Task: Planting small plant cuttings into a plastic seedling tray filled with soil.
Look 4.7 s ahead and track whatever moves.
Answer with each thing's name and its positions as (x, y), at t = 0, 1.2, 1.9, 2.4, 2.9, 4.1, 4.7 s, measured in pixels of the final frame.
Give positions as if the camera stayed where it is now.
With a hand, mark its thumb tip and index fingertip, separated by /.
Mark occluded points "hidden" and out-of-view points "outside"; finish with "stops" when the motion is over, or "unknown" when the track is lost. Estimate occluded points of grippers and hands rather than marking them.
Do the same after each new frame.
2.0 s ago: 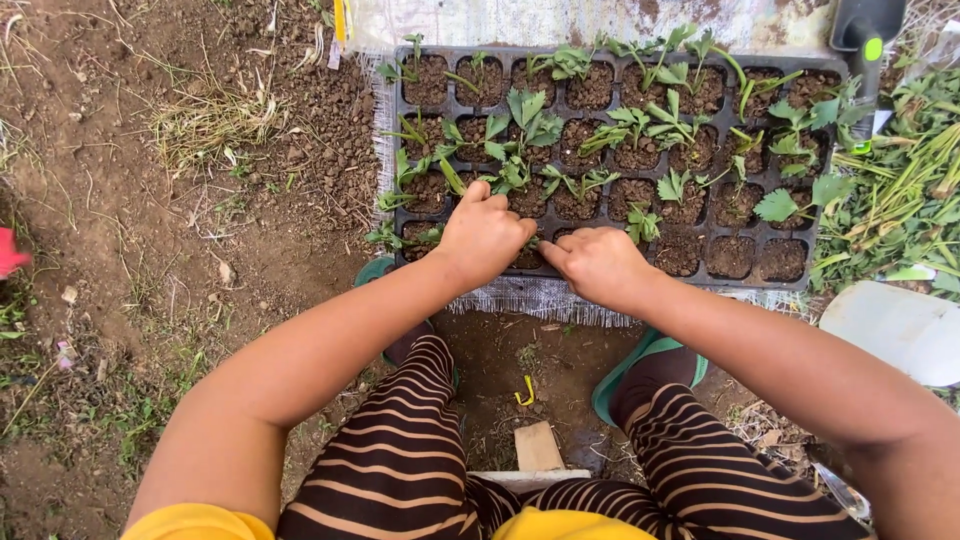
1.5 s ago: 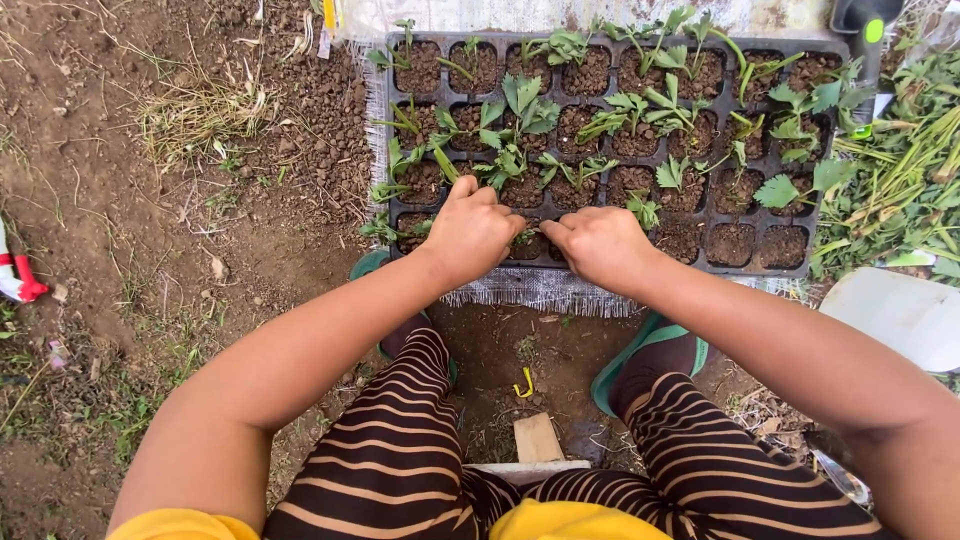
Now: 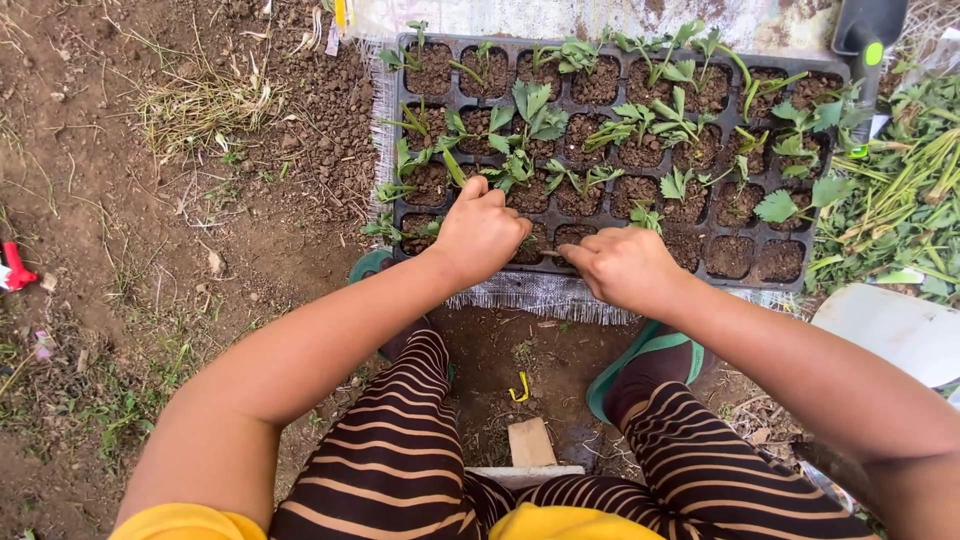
small leafy celery cutting: (528, 240) (533, 236) (535, 222) (535, 222) (535, 222) (535, 222) hidden
thin-stemmed celery cutting: hidden hidden hidden hidden hidden (598, 236) (543, 225)
thin wooden stick: hidden (539, 223) (674, 197) (834, 202) (949, 205) hidden hidden
left hand: (517, 229)/(512, 238) (521, 226)/(515, 233) (519, 247)/(523, 205) (484, 258)/(493, 235) (498, 240)/(510, 227) (622, 294)/(617, 237) (584, 276)/(585, 254)
right hand: (578, 257)/(568, 253) (563, 223)/(557, 232) (722, 203)/(709, 193) outside (917, 223)/(922, 218) (618, 264)/(628, 252) (586, 280)/(602, 268)

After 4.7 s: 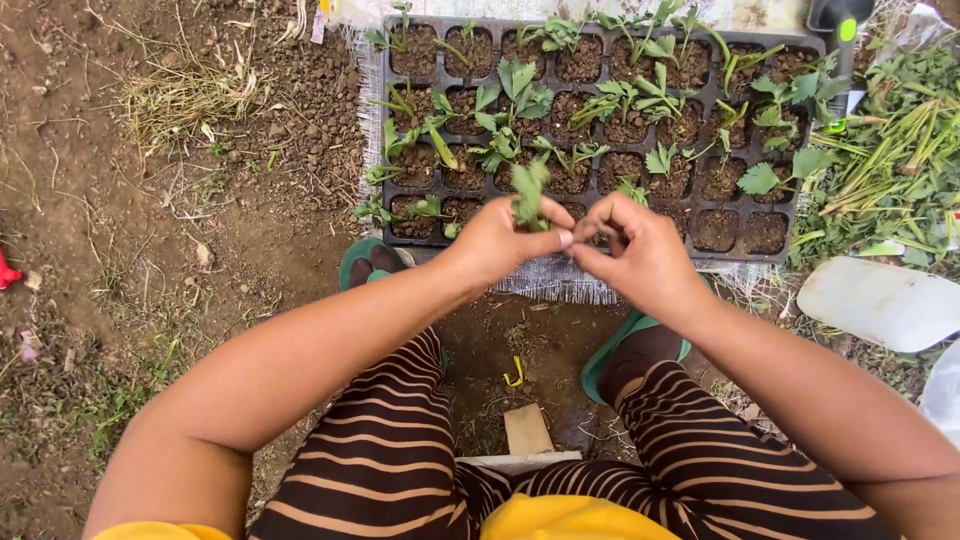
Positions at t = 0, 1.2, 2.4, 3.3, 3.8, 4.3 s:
thin-stemmed celery cutting: (530, 195) (560, 202) (580, 222) stops
thin wooden stick: hidden (574, 208) (582, 233) (590, 241) (587, 246) (590, 230)
left hand: (571, 243)/(572, 223) (544, 201)/(546, 202) (561, 213)/(563, 219) (561, 218)/(564, 223) stops
right hand: (574, 247)/(589, 234) (594, 203)/(594, 205) (602, 240)/(597, 236) (613, 242)/(606, 241) (612, 251)/(606, 247) (615, 239)/(608, 235)

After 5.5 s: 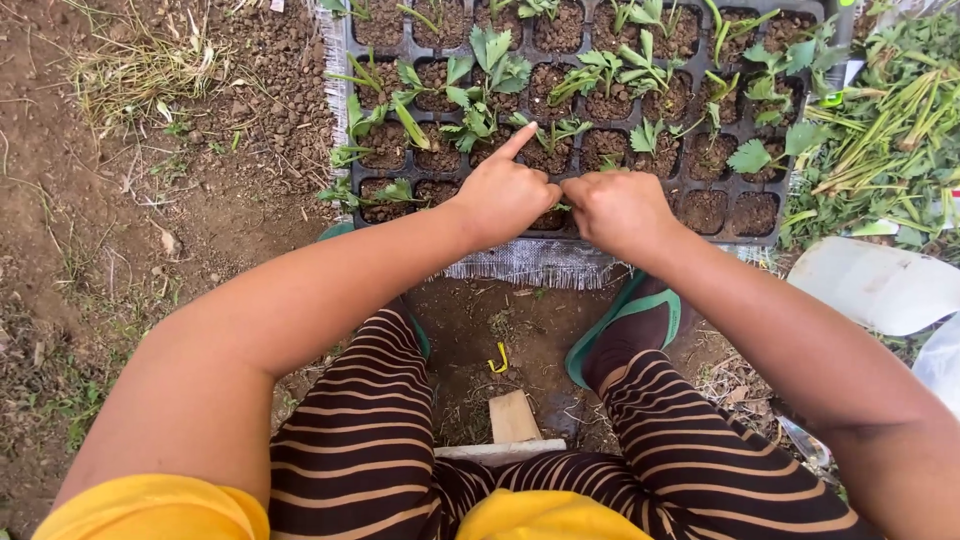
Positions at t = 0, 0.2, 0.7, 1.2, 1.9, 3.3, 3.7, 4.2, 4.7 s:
thin-stemmed celery cutting: (559, 207) (559, 207) (534, 199) (534, 199) (534, 199) (534, 199) (534, 199) hidden hidden
thin wooden stick: hidden hidden (727, 129) hidden hidden (643, 204) (629, 212) (634, 206) (615, 208)
left hand: (539, 198)/(544, 201) (539, 198)/(544, 202) (531, 224)/(553, 167) (409, 194)/(409, 153) (446, 155)/(452, 126) (595, 161)/(616, 146) (601, 166)/(607, 151) (603, 171)/(606, 154) (583, 184)/(595, 171)
right hand: (578, 195)/(576, 203) (574, 189)/(568, 191) (780, 141)/(765, 134) (841, 195)/(839, 183) (807, 204)/(807, 188) (664, 221)/(654, 207) (644, 228)/(638, 217) (644, 221)/(646, 217) (633, 218)/(634, 216)

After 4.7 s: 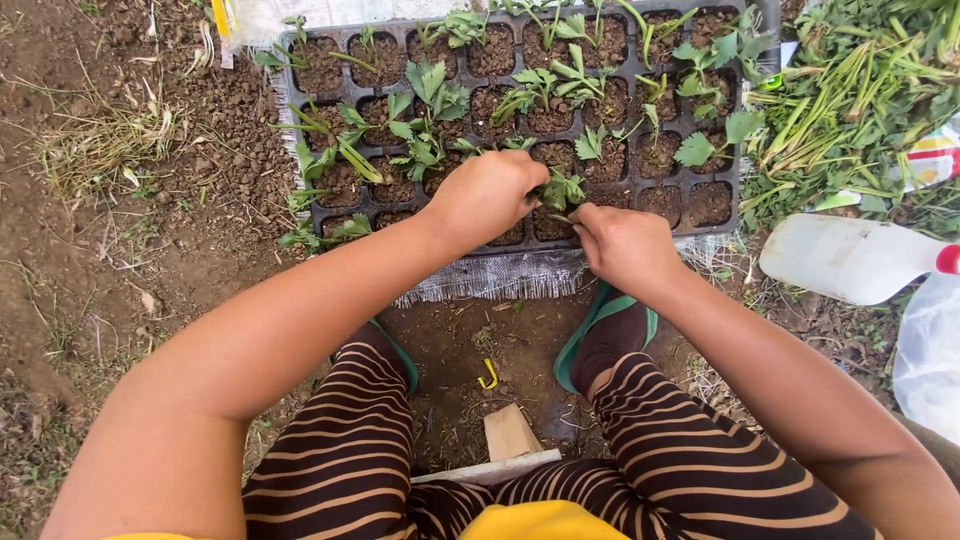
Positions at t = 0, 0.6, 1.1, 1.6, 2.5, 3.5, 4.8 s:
thin wooden stick: (564, 219) (570, 226) (571, 228) (573, 229) (579, 232) hidden hidden
left hand: (527, 201)/(537, 187) (544, 214)/(539, 205) (546, 216)/(547, 204) (544, 218)/(544, 212) (547, 220)/(551, 211) (535, 216)/(548, 213) (475, 318)/(485, 297)
right hand: (582, 226)/(583, 225) (587, 238)/(595, 241) (582, 236)/(593, 242) (592, 241)/(595, 250) (596, 245)/(607, 249) (589, 219)/(587, 215) (753, 259)/(745, 255)

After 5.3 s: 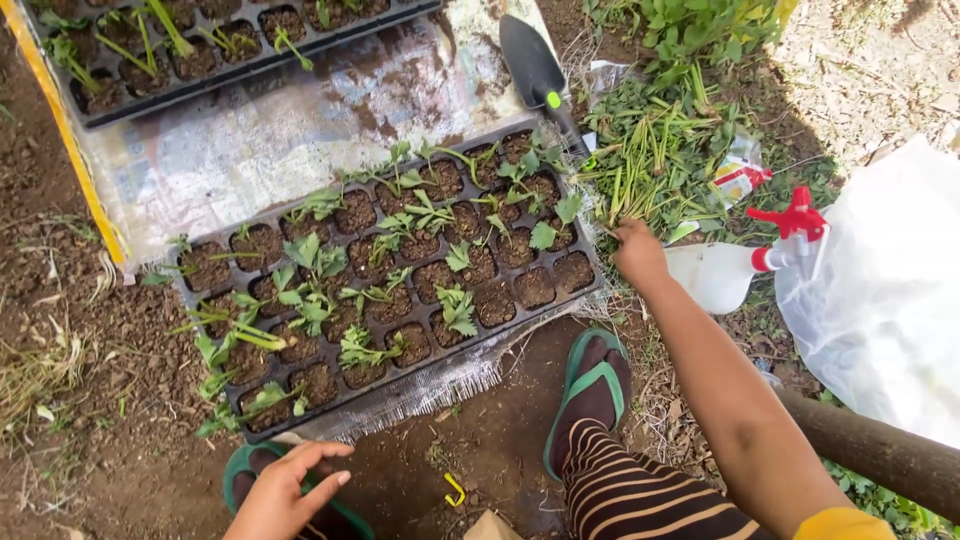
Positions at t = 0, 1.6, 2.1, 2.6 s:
right hand: (625, 256)/(615, 232) (650, 173)/(644, 139) (690, 173)/(701, 125) (678, 182)/(676, 145)

